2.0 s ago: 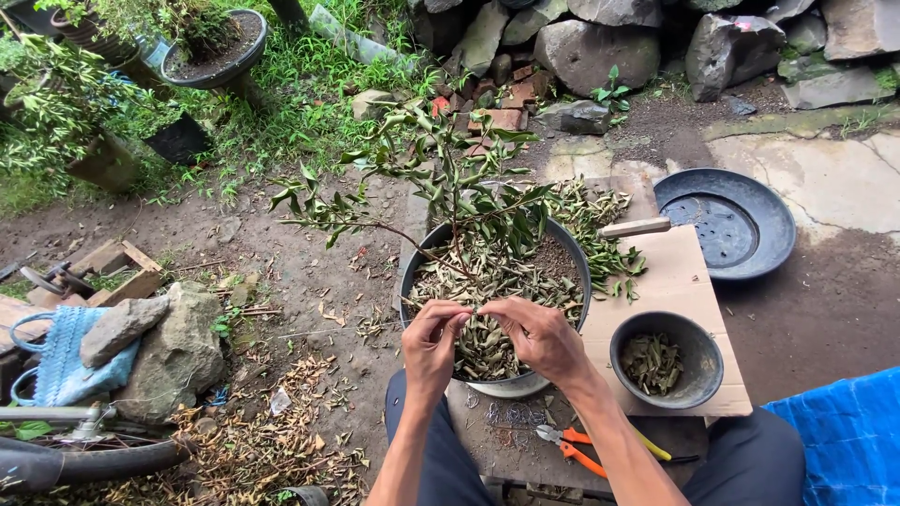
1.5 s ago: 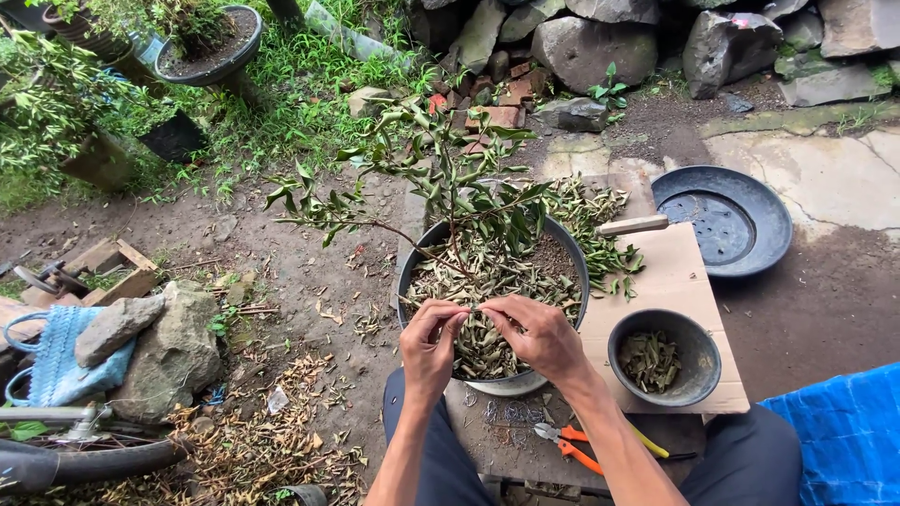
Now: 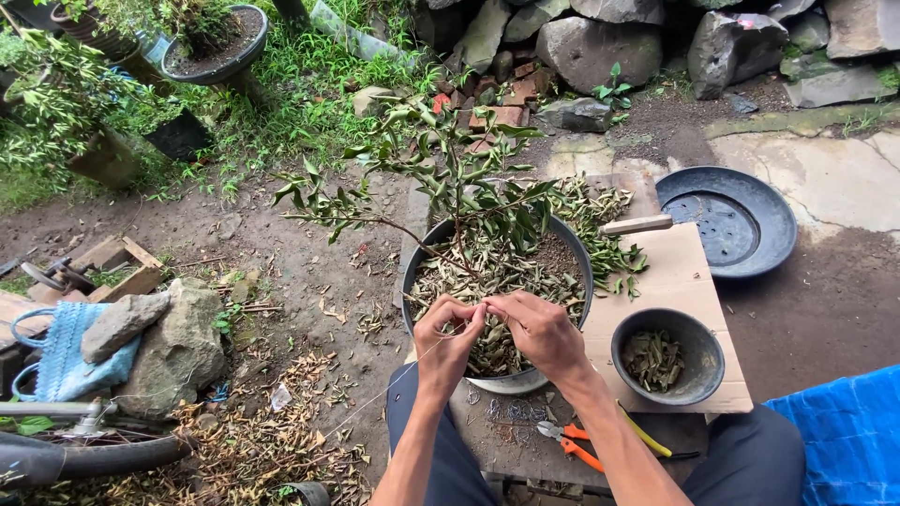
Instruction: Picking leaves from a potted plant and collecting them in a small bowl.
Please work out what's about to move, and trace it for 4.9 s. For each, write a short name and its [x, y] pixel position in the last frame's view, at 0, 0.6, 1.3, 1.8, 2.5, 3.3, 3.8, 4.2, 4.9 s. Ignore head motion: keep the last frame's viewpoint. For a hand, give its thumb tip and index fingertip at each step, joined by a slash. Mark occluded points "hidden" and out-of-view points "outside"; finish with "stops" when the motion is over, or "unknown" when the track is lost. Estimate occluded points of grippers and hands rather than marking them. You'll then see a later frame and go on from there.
thin silver wire: [401, 375] [413, 402] [465, 404] [465, 414] [490, 317] [490, 316] [490, 315] [486, 311] [484, 312]
right hand: [492, 309]/[484, 306] [496, 306]/[488, 303] [502, 311]/[495, 320] [515, 312]/[495, 322] [518, 309]/[495, 311] [505, 307]/[498, 304] [500, 310]/[501, 316] [520, 305]/[494, 299] [524, 306]/[495, 304]

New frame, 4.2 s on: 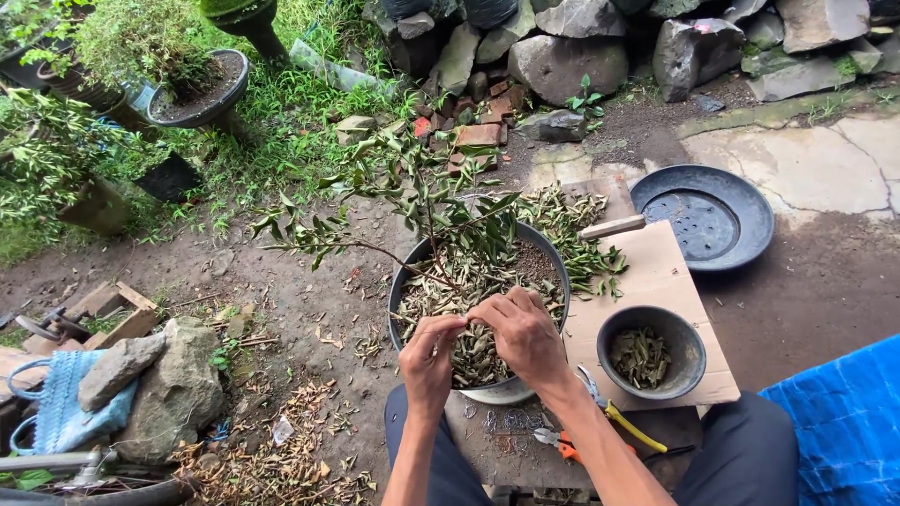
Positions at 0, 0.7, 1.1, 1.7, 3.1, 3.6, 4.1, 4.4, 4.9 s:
thin silver wire: [467, 322] [464, 322] [461, 322] [454, 319] [386, 396] [388, 396] [389, 401] [397, 377] [424, 348]
left hand: [458, 330]/[461, 319] [452, 329]/[454, 321] [450, 329]/[449, 320] [425, 330]/[434, 321] [460, 327]/[457, 310] [463, 328]/[459, 315] [462, 328]/[457, 315] [458, 327]/[457, 313] [456, 332]/[456, 325]
right hand: [500, 313]/[473, 309] [503, 314]/[474, 314] [503, 313]/[474, 311] [503, 311]/[474, 310] [473, 320]/[467, 299] [475, 325]/[466, 306] [470, 325]/[466, 308] stops

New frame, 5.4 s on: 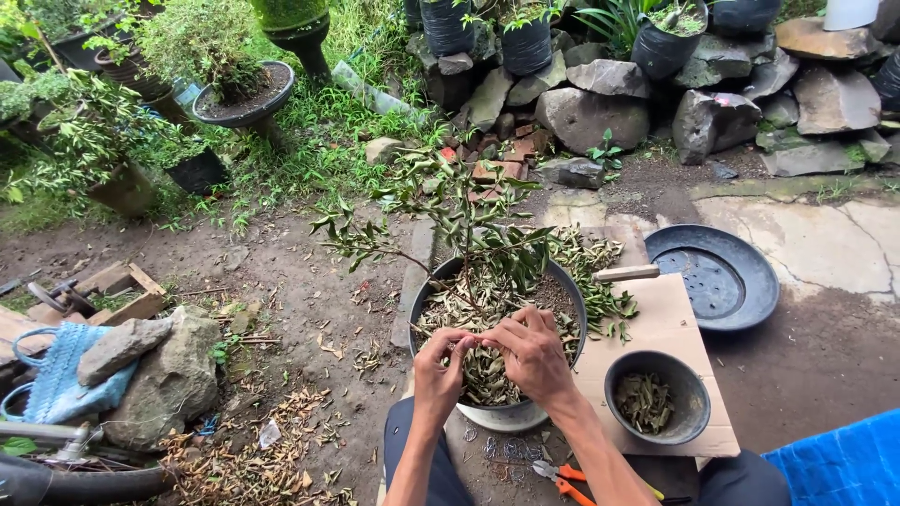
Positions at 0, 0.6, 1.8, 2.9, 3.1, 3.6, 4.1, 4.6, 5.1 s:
thin silver wire: [447, 342] [428, 336] [421, 330] [384, 328] [383, 328] [418, 338] stops

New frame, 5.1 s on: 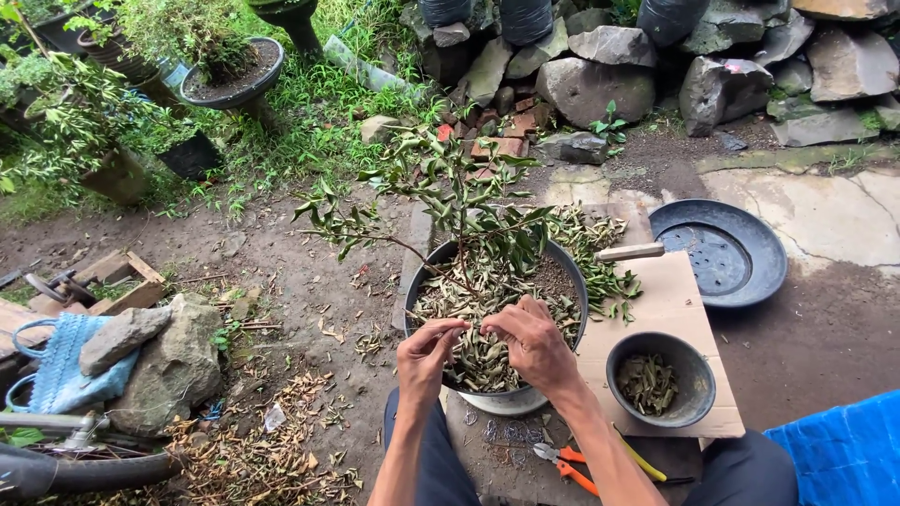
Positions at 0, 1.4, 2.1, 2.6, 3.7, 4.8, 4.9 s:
thin silver wire: [415, 329] [384, 341] [395, 333] [401, 331] [407, 333] [366, 339] [372, 339]
left hand: [458, 330]/[462, 325] [475, 336]/[480, 336] [479, 334]/[480, 331] [480, 341]/[478, 331] [484, 327]/[482, 324] [468, 318]/[471, 317] [471, 318]/[474, 318]

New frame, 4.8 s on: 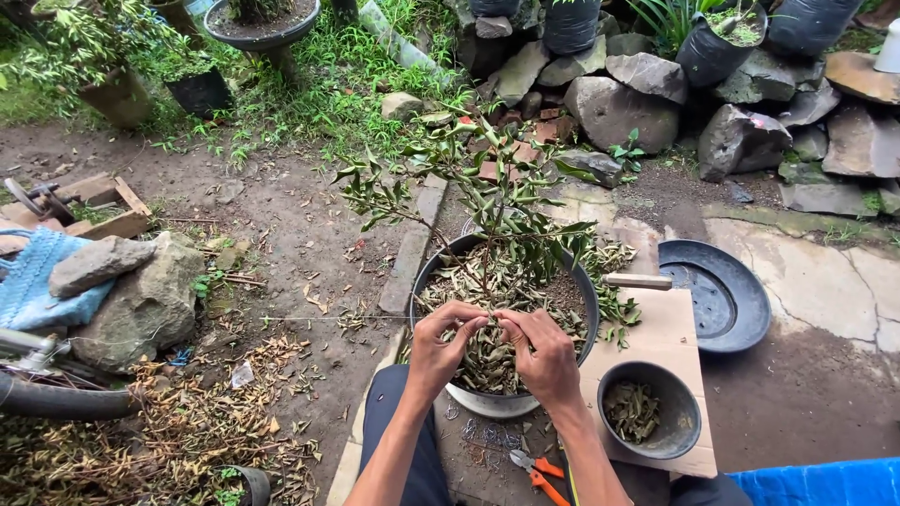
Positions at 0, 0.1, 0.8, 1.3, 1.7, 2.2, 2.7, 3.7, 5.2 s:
thin silver wire: [377, 318] [382, 319] [381, 328] [424, 303] [432, 306] stops
right hand: [505, 326]/[498, 318] [504, 325]/[496, 317] [501, 326]/[495, 319] [502, 325]/[494, 315] [507, 330]/[504, 309] [503, 331]/[502, 319] [500, 330]/[498, 320] [502, 330]/[505, 315] [501, 330]/[501, 340]

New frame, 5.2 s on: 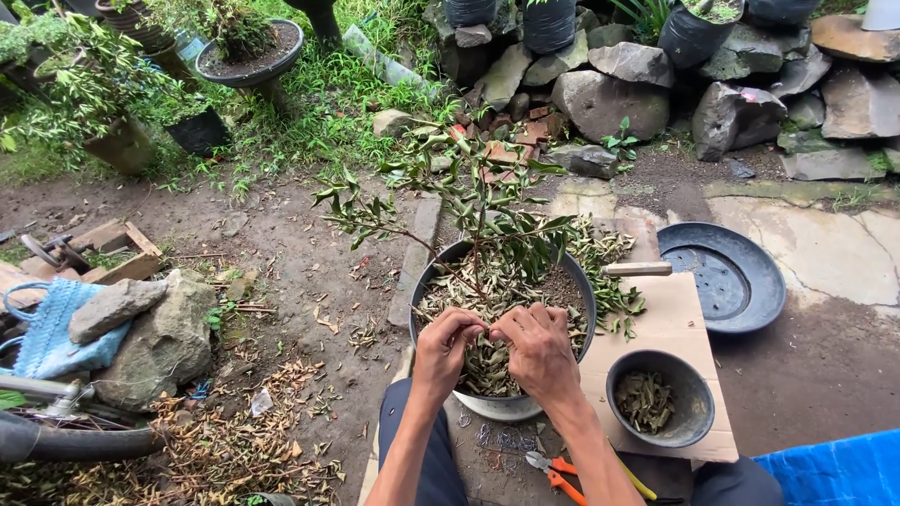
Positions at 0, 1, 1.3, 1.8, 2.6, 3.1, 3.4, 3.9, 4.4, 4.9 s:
thin silver wire: [429, 315] [452, 320] [454, 323] [470, 320] [414, 367] [397, 382] [401, 376] [421, 366] [433, 359] [415, 388]
left hand: [478, 322]/[482, 327] [487, 321]/[483, 318] [485, 320]/[482, 319] [465, 315]/[469, 314] [489, 326]/[488, 322] stops
right hand: [496, 331]/[499, 341] [518, 317]/[514, 322] [511, 318]/[510, 322] [512, 317]/[510, 317] [503, 324]/[505, 317] [507, 327]/[495, 319] [507, 326]/[500, 323] stops

